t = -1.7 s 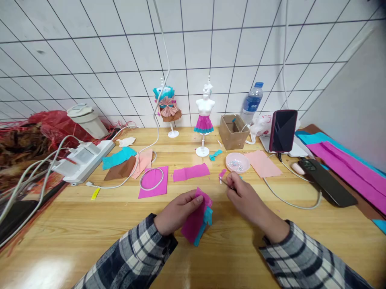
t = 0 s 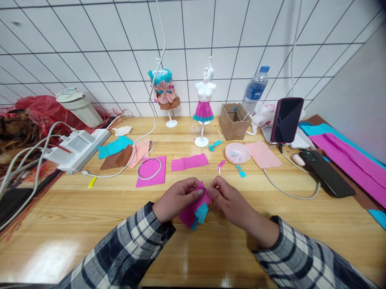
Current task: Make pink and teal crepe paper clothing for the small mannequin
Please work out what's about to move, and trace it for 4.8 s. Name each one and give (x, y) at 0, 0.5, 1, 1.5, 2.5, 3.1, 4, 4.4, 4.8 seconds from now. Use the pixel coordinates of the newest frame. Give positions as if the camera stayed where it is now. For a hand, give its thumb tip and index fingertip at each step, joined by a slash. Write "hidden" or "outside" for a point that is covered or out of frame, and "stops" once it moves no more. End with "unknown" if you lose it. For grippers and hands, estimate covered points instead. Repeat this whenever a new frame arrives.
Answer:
pink and teal crepe paper piece: (196, 208) (198, 208) (197, 210) (195, 211) (205, 198) (196, 199) (192, 199) stops
black thread snips: hidden hidden (215, 186) (235, 181) stops
left hand: (208, 191)/(203, 195) (209, 191)/(202, 197) (208, 190)/(204, 196) (206, 191)/(203, 198) (199, 208)/(197, 205) (190, 202)/(180, 202) (190, 202)/(177, 200) stops
right hand: (207, 189)/(212, 194) (206, 189)/(210, 194) (212, 183)/(216, 187) (207, 190)/(205, 183) (206, 212)/(206, 197) (216, 198)/(211, 194) (204, 202)/(208, 208) (207, 203)/(209, 205) (202, 209)/(197, 200)

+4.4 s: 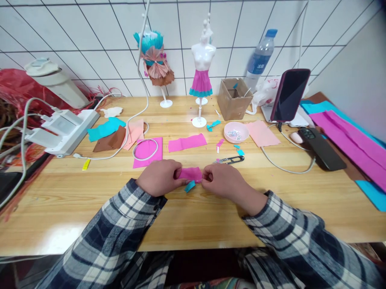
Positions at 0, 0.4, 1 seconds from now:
right hand: (204, 180)/(206, 183) (200, 185)/(195, 177) (211, 182)/(205, 174)

